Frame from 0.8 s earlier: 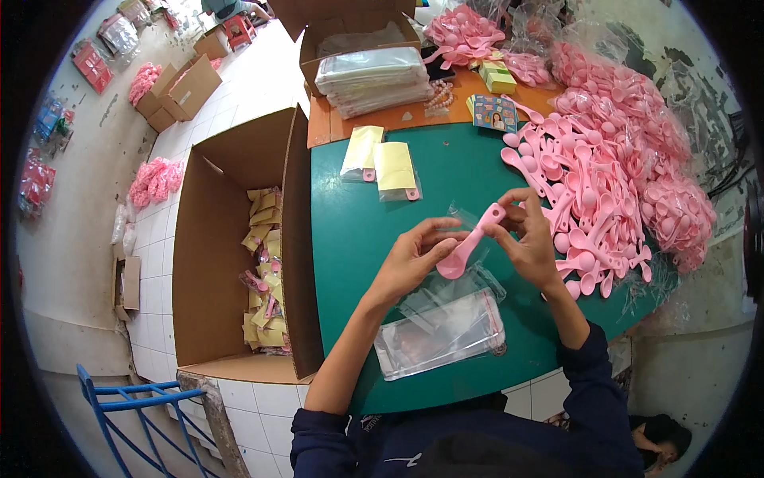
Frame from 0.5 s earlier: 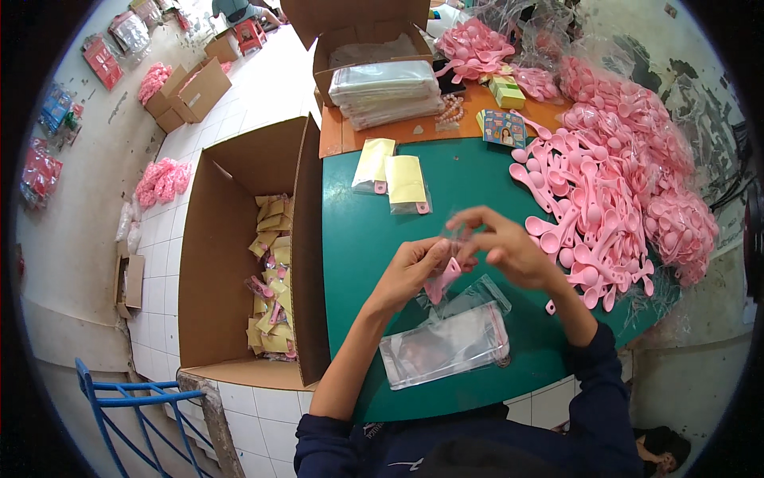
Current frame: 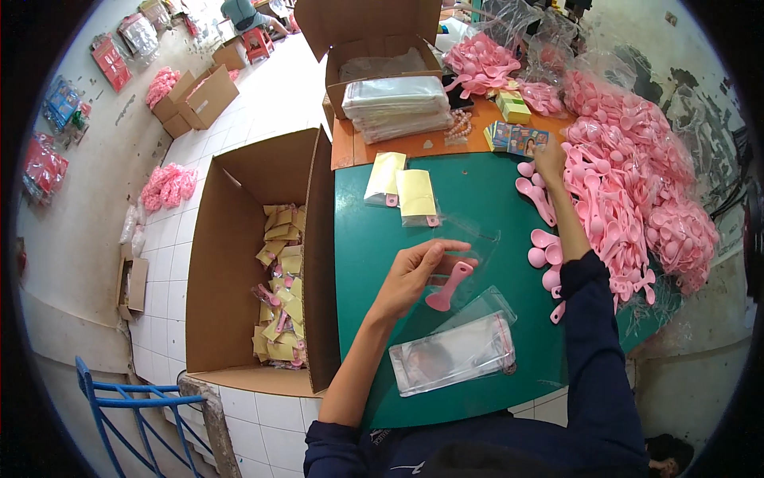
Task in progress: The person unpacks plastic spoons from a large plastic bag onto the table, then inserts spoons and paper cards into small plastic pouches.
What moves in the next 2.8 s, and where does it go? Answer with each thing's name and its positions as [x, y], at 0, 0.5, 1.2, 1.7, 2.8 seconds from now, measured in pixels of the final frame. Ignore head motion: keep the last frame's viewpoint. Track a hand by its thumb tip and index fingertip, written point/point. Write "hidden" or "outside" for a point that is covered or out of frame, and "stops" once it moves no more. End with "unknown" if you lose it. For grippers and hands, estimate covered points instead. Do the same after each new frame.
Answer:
pink plastic spoon: [450, 286] [456, 295] [455, 278] [473, 263] hidden
small clear plastic pouch: [457, 268] [466, 290] [463, 270] [472, 256] [464, 231]
printed paper card with yellow back: [526, 141] [511, 259] [470, 262] [470, 250] [464, 220]
left hand: [441, 243]/[466, 247] [465, 261]/[474, 269] [442, 277]/[442, 238] [443, 260]/[429, 218] [434, 260]/[436, 244]
right hand: [530, 142]/[541, 137] [526, 255]/[520, 237] [492, 268]/[505, 263] [494, 253]/[494, 245] [455, 289]/[457, 280]

